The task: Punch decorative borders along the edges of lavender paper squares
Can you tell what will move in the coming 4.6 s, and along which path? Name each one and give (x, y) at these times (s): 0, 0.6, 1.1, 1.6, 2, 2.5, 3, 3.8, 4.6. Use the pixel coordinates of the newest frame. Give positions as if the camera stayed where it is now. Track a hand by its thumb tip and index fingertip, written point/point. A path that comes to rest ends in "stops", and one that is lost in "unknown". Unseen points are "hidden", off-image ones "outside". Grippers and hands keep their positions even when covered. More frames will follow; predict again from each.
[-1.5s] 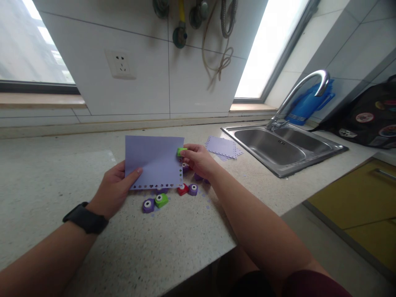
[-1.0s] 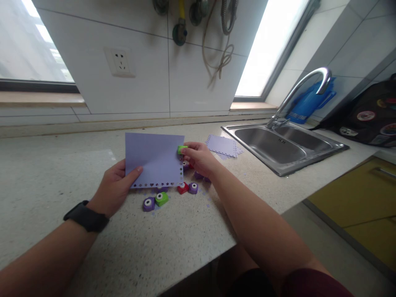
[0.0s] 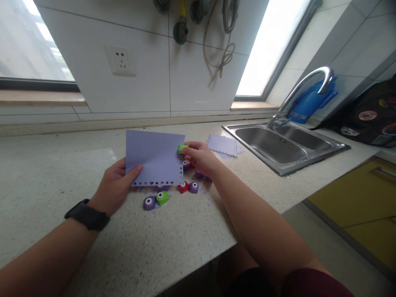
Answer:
green craft punch: (183, 149) (185, 149) (184, 148) (183, 150) (181, 151) (182, 151) (184, 151) (185, 151) (194, 143)
right hand: (179, 150)/(179, 150) (182, 149)/(181, 148) (182, 149)/(182, 148) (181, 150)/(180, 150) (179, 151)/(180, 150) (179, 151)/(181, 150) (179, 152)/(185, 151) (179, 153)/(186, 151) (193, 142)/(193, 144)

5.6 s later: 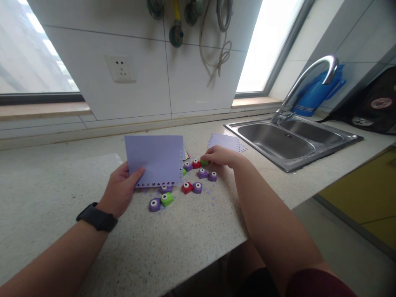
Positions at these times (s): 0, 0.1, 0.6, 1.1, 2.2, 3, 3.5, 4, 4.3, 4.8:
purple craft punch: (188, 166) (188, 166) (188, 166) hidden (184, 162) (194, 137) (188, 145) (188, 146) (187, 147) (184, 144)
left hand: (146, 168)/(145, 160) (147, 168)/(146, 161) (147, 168)/(147, 160) (145, 167)/(145, 160) (143, 166)/(142, 158) stops
right hand: (200, 160)/(205, 164) (200, 160)/(205, 164) (199, 160)/(205, 165) (193, 160)/(200, 163) (186, 163)/(183, 161) (188, 148)/(198, 135) (182, 154)/(188, 143) (182, 156)/(188, 144) (181, 158)/(187, 145) (180, 154)/(182, 140)

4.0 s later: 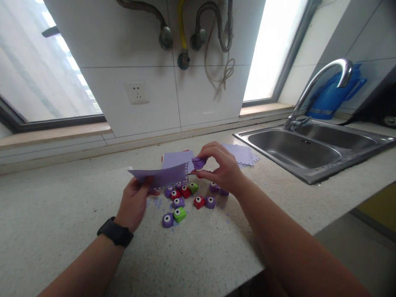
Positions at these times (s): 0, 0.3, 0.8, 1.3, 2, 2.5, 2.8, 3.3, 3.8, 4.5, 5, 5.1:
purple craft punch: (199, 163) (198, 164) (194, 159) stops
left hand: (153, 177)/(153, 175) (153, 178)/(153, 175) (155, 178)/(154, 172) (153, 177)/(152, 169) (156, 179)/(155, 172) (156, 180)/(155, 172) (158, 180)/(157, 173) stops
right hand: (193, 171)/(198, 160) (192, 173)/(197, 161) (191, 168)/(192, 155) (194, 160)/(190, 151) (195, 158)/(192, 154) (194, 160)/(193, 155) stops

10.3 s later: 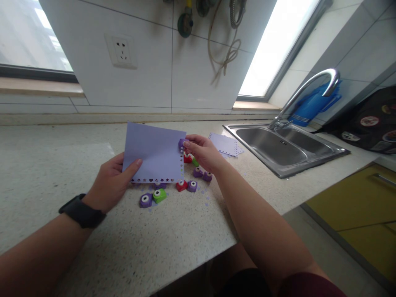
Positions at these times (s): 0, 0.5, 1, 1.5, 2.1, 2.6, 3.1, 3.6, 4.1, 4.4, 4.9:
lavender paper sheet with punched border: (155, 153) (156, 156) (155, 158) (156, 160) (157, 159) (157, 158) (155, 155) (153, 152) (152, 150) (143, 146) (141, 138)
purple craft punch: (183, 144) (184, 144) (186, 145) (188, 147) (189, 147) (190, 146) (197, 133) (198, 146) (199, 155) (197, 157) (193, 163)
left hand: (145, 161)/(145, 156) (145, 162)/(146, 158) (147, 163)/(146, 161) (148, 164)/(147, 162) (148, 164)/(147, 160) (147, 164)/(147, 160) (143, 161)/(145, 155) (141, 159)/(142, 152) (137, 155)/(133, 151) (132, 151)/(128, 148) (135, 155)/(129, 146)
right hand: (183, 143)/(183, 139) (183, 144)/(182, 141) (183, 146)/(186, 142) (183, 146)/(188, 143) (184, 146)/(190, 144) (183, 148)/(192, 145) (199, 131)/(195, 132) (194, 139)/(194, 142) (192, 152)/(197, 156) (192, 155)/(198, 159) (185, 149)/(194, 160)

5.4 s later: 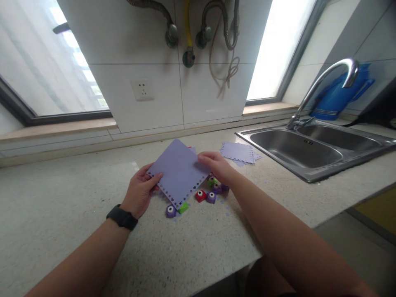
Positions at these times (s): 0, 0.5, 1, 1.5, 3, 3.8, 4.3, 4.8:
lavender paper sheet with punched border: (179, 172) (182, 153) (182, 153) (181, 152) (175, 158) (170, 159) (156, 156) (149, 154)
left hand: (163, 175)/(158, 165) (165, 174)/(166, 171) (165, 173)/(165, 174) (164, 173)/(164, 173) (170, 182)/(170, 192) (175, 182)/(174, 196) (166, 172)/(171, 182) (163, 171)/(169, 180)
right hand: (197, 157)/(194, 165) (196, 158)/(197, 157) (198, 155)/(198, 159) (199, 156)/(201, 162) (192, 158)/(199, 168) (191, 158)/(194, 167) (191, 171)/(193, 176) (200, 202)/(197, 198)

